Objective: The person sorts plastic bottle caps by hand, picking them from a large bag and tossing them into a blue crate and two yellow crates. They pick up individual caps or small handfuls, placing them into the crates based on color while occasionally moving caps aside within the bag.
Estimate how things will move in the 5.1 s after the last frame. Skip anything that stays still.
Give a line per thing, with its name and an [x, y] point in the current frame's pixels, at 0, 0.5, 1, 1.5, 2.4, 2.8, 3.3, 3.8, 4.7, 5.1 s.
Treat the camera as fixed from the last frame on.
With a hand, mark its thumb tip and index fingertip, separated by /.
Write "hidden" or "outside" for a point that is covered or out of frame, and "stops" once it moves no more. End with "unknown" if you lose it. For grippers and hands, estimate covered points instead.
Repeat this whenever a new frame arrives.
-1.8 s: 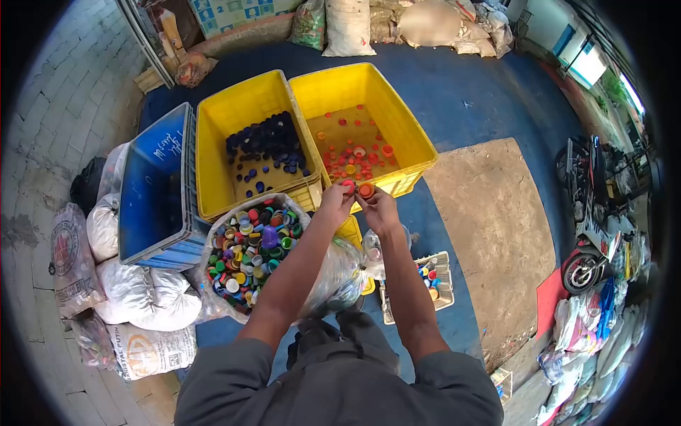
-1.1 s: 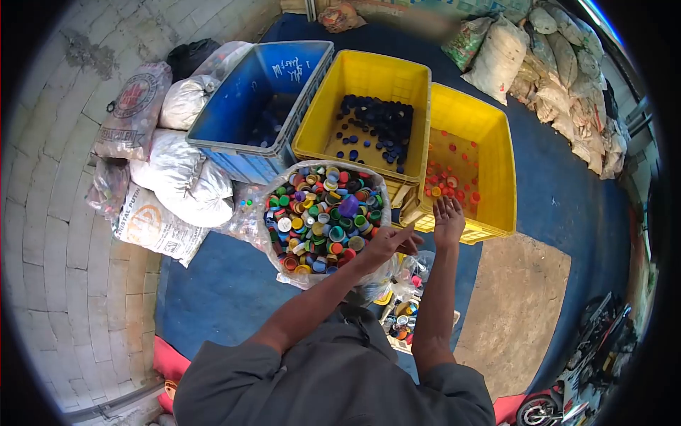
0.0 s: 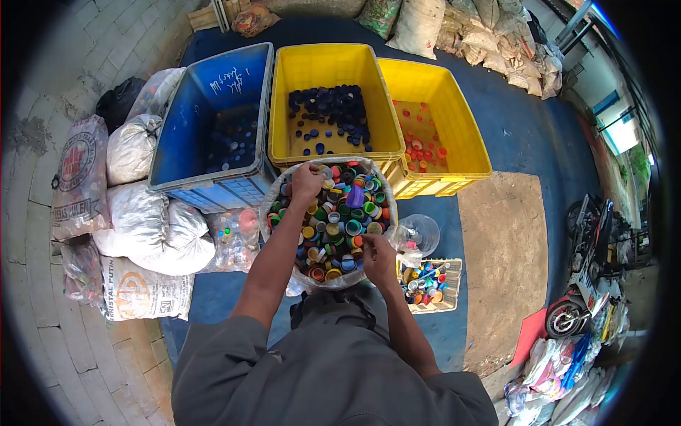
handful of gold and teal caps: hidden hidden hidden hidden [383, 216] [376, 222] [397, 221] [380, 227] [373, 226] [356, 234]
left hand: [323, 174]/[314, 169] [305, 193]/[314, 190] [353, 206]/[338, 199] [371, 223]/[368, 223] [312, 223]/[324, 220] [320, 222]/[328, 228] [339, 236]/[332, 225] [346, 235]/[343, 213] [309, 225]/[320, 222] [301, 223]/[307, 221]
right hand: [366, 244]/[365, 237] [379, 222]/[381, 206] [372, 215]/[374, 196] [366, 237]/[375, 208] [373, 220]/[380, 212] [369, 227]/[380, 212] [413, 210]/[396, 208] [368, 228]/[372, 222] [363, 223]/[366, 217] [357, 225]/[351, 216]

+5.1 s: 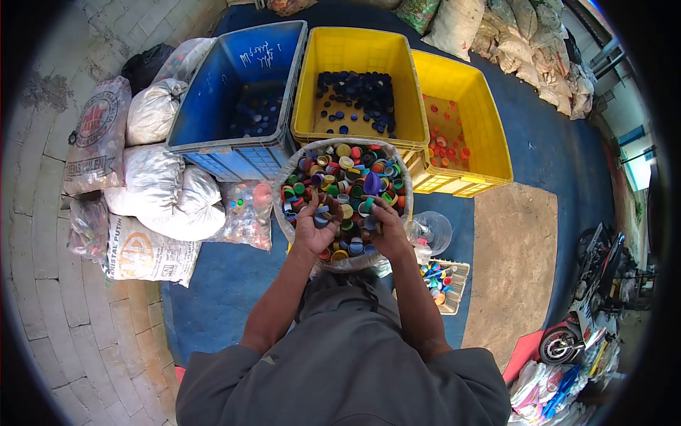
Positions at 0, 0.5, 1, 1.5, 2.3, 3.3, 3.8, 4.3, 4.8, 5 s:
large purple cap: [371, 183] [371, 183] [371, 183] [371, 183] [370, 178] [460, 293] [462, 293] hidden hidden hidden
handful of grey-blue and gold caps: [321, 215] [287, 195] [248, 128] hidden hidden hidden hidden hidden hidden hidden
handful of gold and teal caps: [369, 216] [320, 194] [268, 121] hidden hidden hidden hidden hidden hidden hidden
left hand: [315, 197]/[321, 197] [278, 186]/[286, 175] [243, 117]/[246, 115] [227, 125]/[244, 126] [381, 182]/[363, 171] [385, 218]/[388, 205] [385, 228]/[385, 214] [383, 231]/[382, 212] [375, 233]/[375, 212] [369, 227]/[367, 208]
right hand: [371, 207]/[366, 197] [334, 197]/[316, 173] [270, 127]/[267, 118] [337, 112]/[338, 96] [400, 205]/[403, 191] [465, 294]/[461, 290] [460, 308]/[460, 303] [435, 260]/[439, 255] [388, 229]/[381, 213] [386, 226]/[381, 211]

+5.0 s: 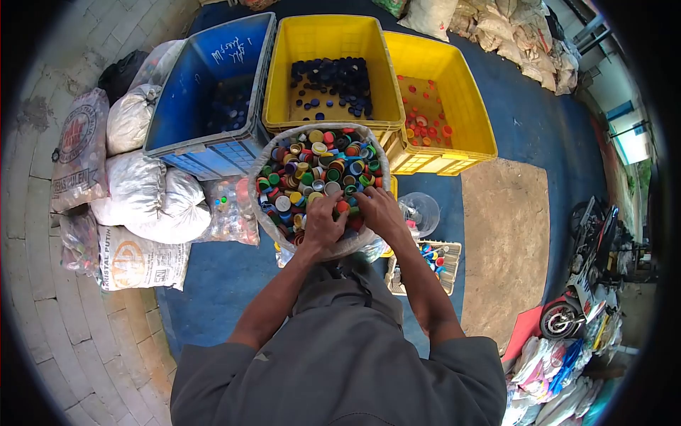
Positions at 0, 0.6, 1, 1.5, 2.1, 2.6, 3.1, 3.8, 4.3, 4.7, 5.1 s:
handful of red-orange caps: hidden hidden hidden hidden [294, 217] hidden hidden hidden [300, 150] hidden hidden
handful of red caps: hidden hidden hidden hidden hidden [327, 138] [358, 137] [381, 232] [390, 202] hidden hidden
light blue cap: hidden [335, 198] [335, 195] [333, 195] [294, 207] [285, 208] hidden hidden hidden hidden hidden
left hand: [345, 211]/[341, 192] [332, 187]/[336, 203] [333, 194]/[334, 186] [340, 207]/[331, 181] [285, 201]/[297, 196] [293, 196]/[289, 188] [300, 177]/[300, 178] [356, 130]/[337, 117] [302, 126]/[314, 129] [297, 177]/[300, 176] [296, 190]/[295, 192]
right hand: [363, 209]/[357, 195] [338, 208]/[343, 186] [335, 205]/[347, 183] [354, 189]/[345, 188] [340, 148]/[343, 141] [329, 144]/[324, 129] [359, 133]/[354, 128] [389, 210]/[375, 218] [395, 176]/[386, 188] [345, 188]/[344, 182] [329, 197]/[328, 196]

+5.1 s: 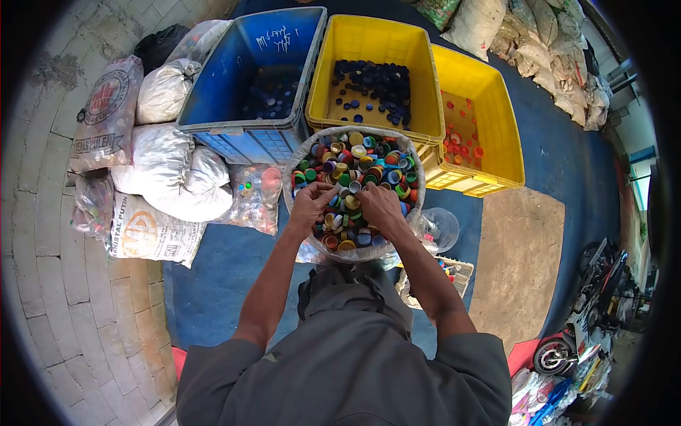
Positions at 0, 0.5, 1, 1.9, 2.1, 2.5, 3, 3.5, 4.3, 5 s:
handful of red-orange caps: hidden hidden hidden [340, 182] [341, 190] [363, 194] [431, 182] [484, 133] hidden hidden
handful of red caps: hidden hidden [397, 230] [390, 220] [385, 214] [402, 211] [454, 198] [495, 144] hidden hidden
left hand: [336, 190]/[333, 192] [359, 186]/[360, 171] [365, 184]/[366, 167] [337, 167]/[347, 164] [340, 177]/[347, 173] [367, 178]/[370, 172] [428, 179]/[438, 167] [490, 126]/[491, 129] [344, 156]/[342, 149] [340, 184]/[329, 171]
right hand: [364, 201]/[364, 200] [372, 204]/[371, 198] [401, 232]/[402, 225] [393, 225]/[392, 208] [393, 218]/[390, 196] [401, 217]/[404, 194] [448, 202]/[452, 187] [493, 149]/[492, 141] [437, 189]/[439, 183] [382, 190]/[381, 180]

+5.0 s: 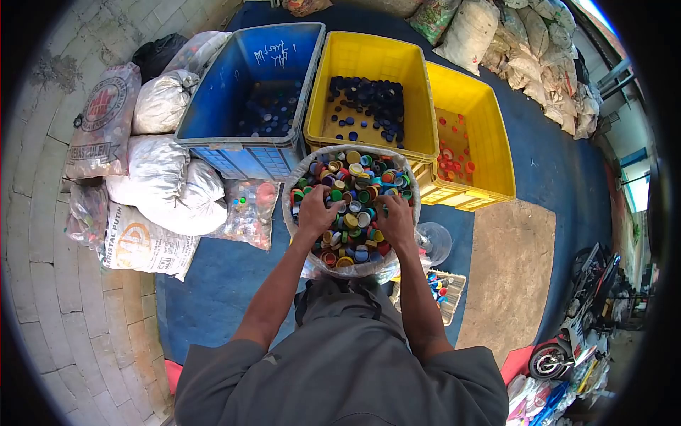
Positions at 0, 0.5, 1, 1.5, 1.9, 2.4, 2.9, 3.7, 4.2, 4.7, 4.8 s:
small bunch of red and brown caps: hidden hidden hidden hidden hidden [373, 204] [374, 212] [367, 207] [384, 212] [401, 217] [404, 220]
left hand: [339, 202]/[328, 190] [342, 197]/[332, 193] [320, 194]/[319, 194] [317, 195]/[319, 208] [335, 201]/[333, 204] [356, 204]/[354, 205] [356, 205]/[357, 211] [353, 202]/[357, 200] [353, 210]/[357, 200] [351, 198]/[349, 190] [353, 200]/[348, 189]
right hand: [380, 208]/[379, 199] [383, 228]/[384, 219] [387, 225]/[389, 214] [384, 213]/[390, 211] [381, 203]/[381, 186] [370, 215]/[376, 198] [372, 223]/[376, 204] [366, 219]/[368, 198] [363, 213]/[359, 203] [410, 202]/[404, 205] [411, 202]/[406, 208]

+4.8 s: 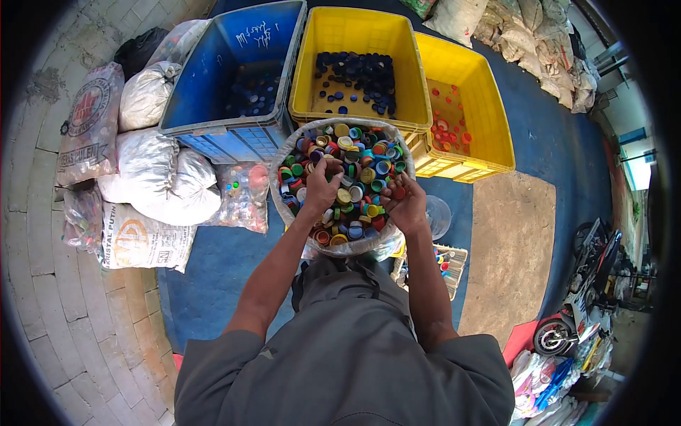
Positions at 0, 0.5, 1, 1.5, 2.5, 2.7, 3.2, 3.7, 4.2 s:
orange cap: hidden hidden hidden [349, 199] [356, 193] [325, 182] hidden hidden hidden
left hand: [342, 174]/[337, 163] [353, 211]/[357, 191] [362, 218]/[366, 190] [363, 206]/[360, 182] [345, 190]/[349, 180] [316, 180]/[323, 172] [338, 212]/[327, 217] [331, 222]/[319, 224] [268, 207]/[262, 211]
right hand: [404, 173]/[399, 179] [371, 200]/[377, 198] [403, 186]/[404, 186] [394, 205]/[394, 202] [363, 203]/[366, 202] [368, 223]/[370, 222] [381, 236]/[380, 227] [370, 217]/[372, 211] [346, 155]/[350, 150]

